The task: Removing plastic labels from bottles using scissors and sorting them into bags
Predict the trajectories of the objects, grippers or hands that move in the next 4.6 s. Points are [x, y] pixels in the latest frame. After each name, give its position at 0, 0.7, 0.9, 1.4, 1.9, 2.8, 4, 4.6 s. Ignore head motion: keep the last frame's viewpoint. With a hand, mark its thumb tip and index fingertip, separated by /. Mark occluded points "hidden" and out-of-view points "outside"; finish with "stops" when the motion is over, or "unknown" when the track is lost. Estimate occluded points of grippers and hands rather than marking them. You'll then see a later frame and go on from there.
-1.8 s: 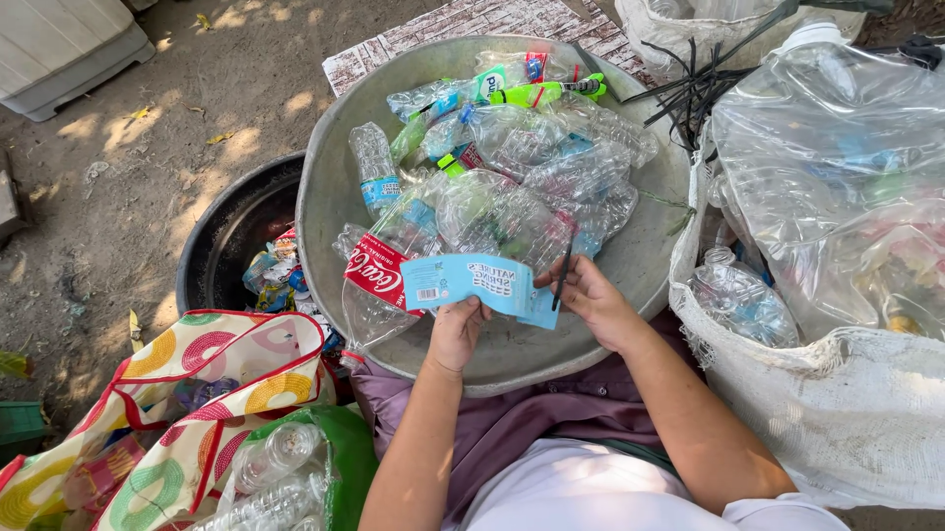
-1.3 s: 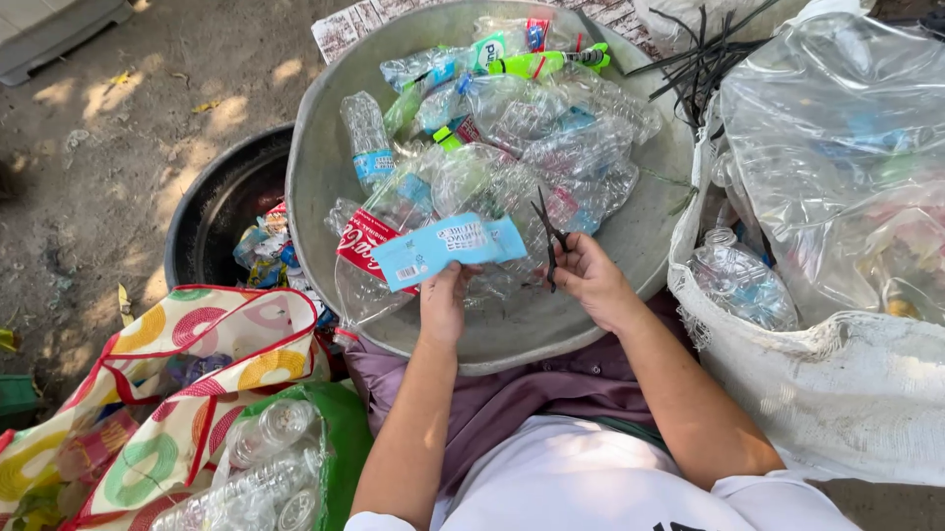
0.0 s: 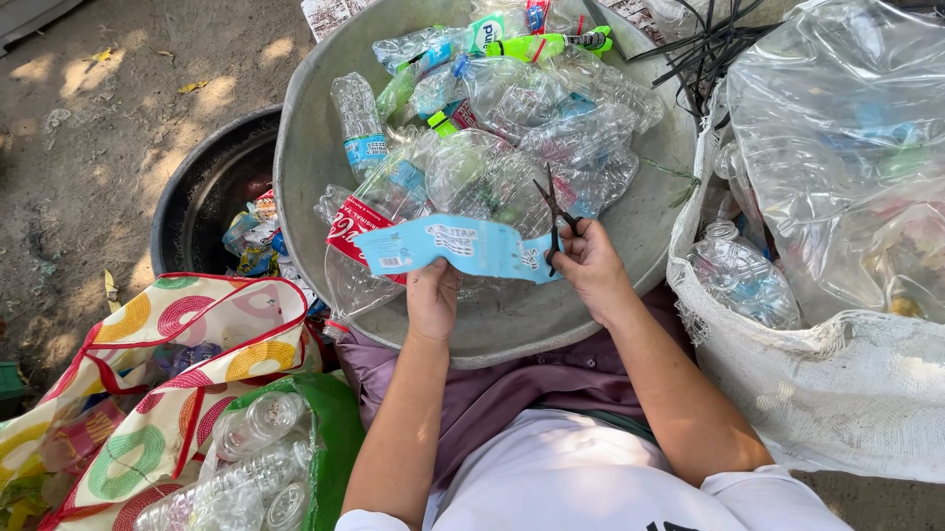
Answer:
black-handled scissors: [554, 211] [564, 213] [576, 210] [550, 174] [347, 93] [146, 110] [109, 171] [300, 25]
light blue bottle label: [458, 246] [463, 238] [461, 234] [390, 214] [236, 177] [96, 178] [137, 183] hidden
left hand: [440, 258]/[447, 244] [411, 248]/[412, 240] [396, 239]/[396, 238] [276, 230]/[282, 221] [46, 234]/[84, 225] [14, 222]/[17, 221] [134, 200]/[144, 191] [177, 130]/[156, 124]
right hand: [545, 255]/[564, 233] [556, 252]/[582, 230] [557, 249]/[587, 227] [532, 224]/[548, 194] [356, 146]/[355, 110] [150, 117]/[158, 113] [156, 187]/[142, 159] [311, 80]/[301, 77]

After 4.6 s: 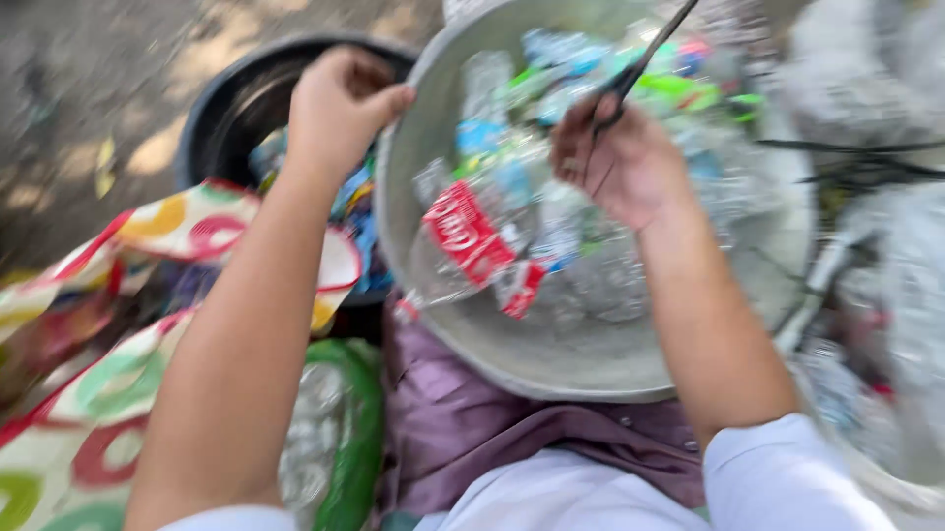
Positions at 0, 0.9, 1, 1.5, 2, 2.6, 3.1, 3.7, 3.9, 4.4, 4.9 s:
black-handled scissors: [632, 74] [627, 320] [621, 325] [618, 332] [615, 346] [607, 332] [628, 298] [623, 347] [621, 349] stops
small clear bottle with red label: [520, 288] [520, 288] [520, 288] [542, 309] [575, 298] [588, 285] [584, 275] [547, 244] [554, 245] [566, 256] [568, 260]
left hand: [405, 100]/[385, 85] [539, 308]/[537, 281] [539, 311]/[528, 277] [554, 335]/[550, 297] [579, 322]/[571, 286] [595, 330]/[589, 273] [603, 332]/[591, 305] [568, 292]/[567, 280] [573, 292]/[574, 282] [583, 300]/[584, 293] [584, 304]/[586, 294]
right hand: [609, 128]/[590, 117] [631, 357]/[637, 350] [628, 362]/[634, 354] [630, 360]/[638, 345] [620, 366]/[631, 352] [619, 354]/[628, 333] [625, 338]/[633, 323] [623, 382]/[632, 378] [625, 390]/[630, 388] [630, 395]/[636, 395] [629, 400]/[637, 399]

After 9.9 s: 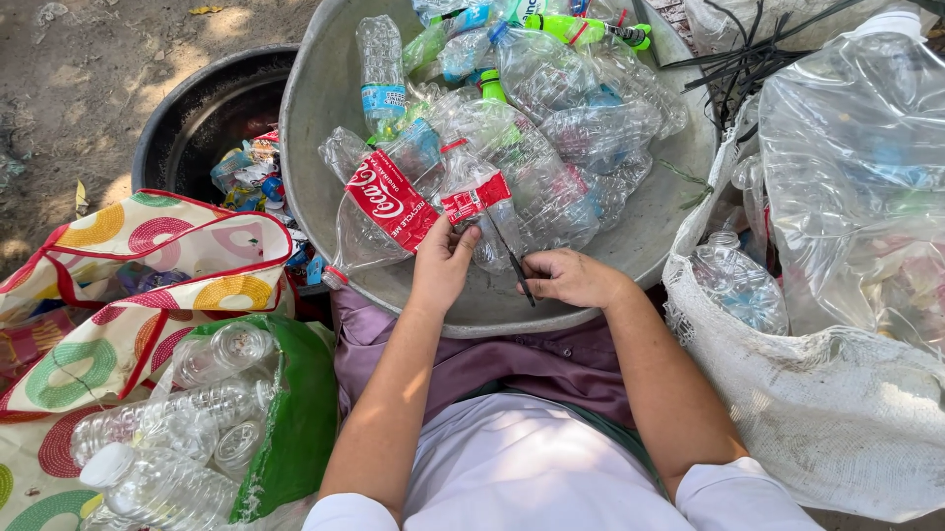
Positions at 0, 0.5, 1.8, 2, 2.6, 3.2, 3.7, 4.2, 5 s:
right hand: [522, 286]/[537, 292] [521, 287]/[538, 292] [524, 286]/[539, 290] [523, 288]/[538, 294] [523, 291]/[538, 294] [523, 290]/[535, 296] [523, 286]/[538, 287] [522, 277]/[536, 268] [525, 283]/[533, 277]

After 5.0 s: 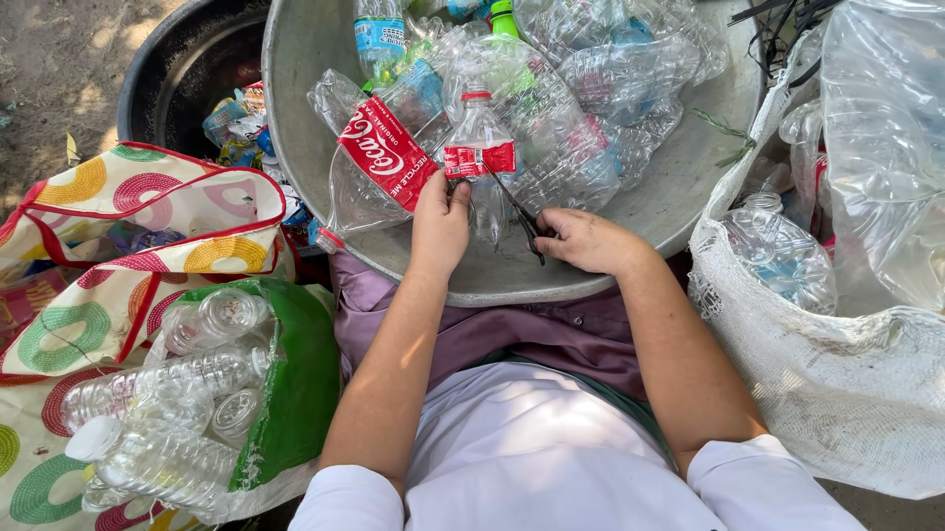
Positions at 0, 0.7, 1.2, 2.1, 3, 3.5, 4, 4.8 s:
left hand: [467, 188]/[468, 183] [471, 187]/[471, 178] [478, 196]/[475, 176] stops
right hand: [537, 246]/[545, 240] [535, 256]/[546, 250] [537, 251]/[553, 250] [542, 238]/[554, 222] [544, 238]/[556, 226] [536, 254]/[546, 246] [537, 259]/[548, 254] [529, 253]/[546, 254]

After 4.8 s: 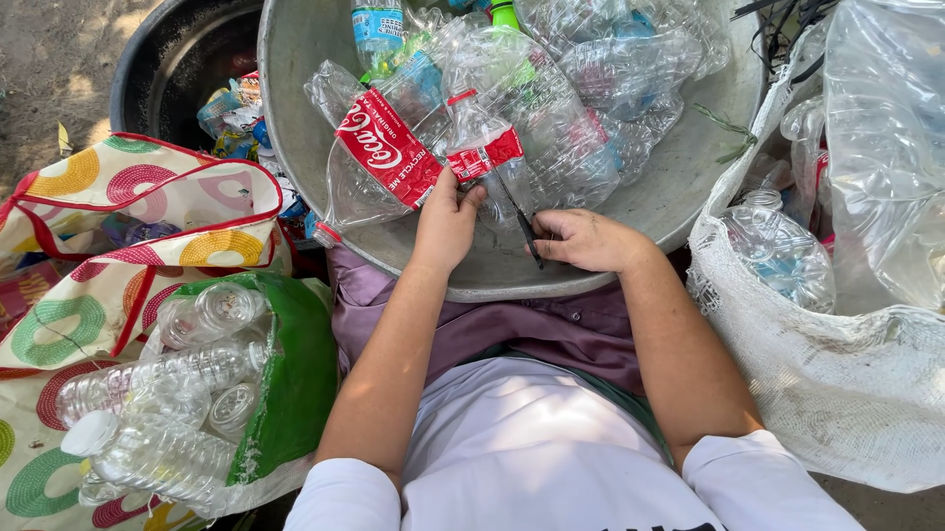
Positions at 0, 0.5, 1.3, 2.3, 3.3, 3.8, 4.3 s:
left hand: [483, 191]/[476, 173] [482, 194]/[474, 175] [465, 185]/[458, 168] [471, 192]/[462, 168] [474, 196]/[466, 165] [474, 196]/[467, 166] [470, 189]/[462, 175]

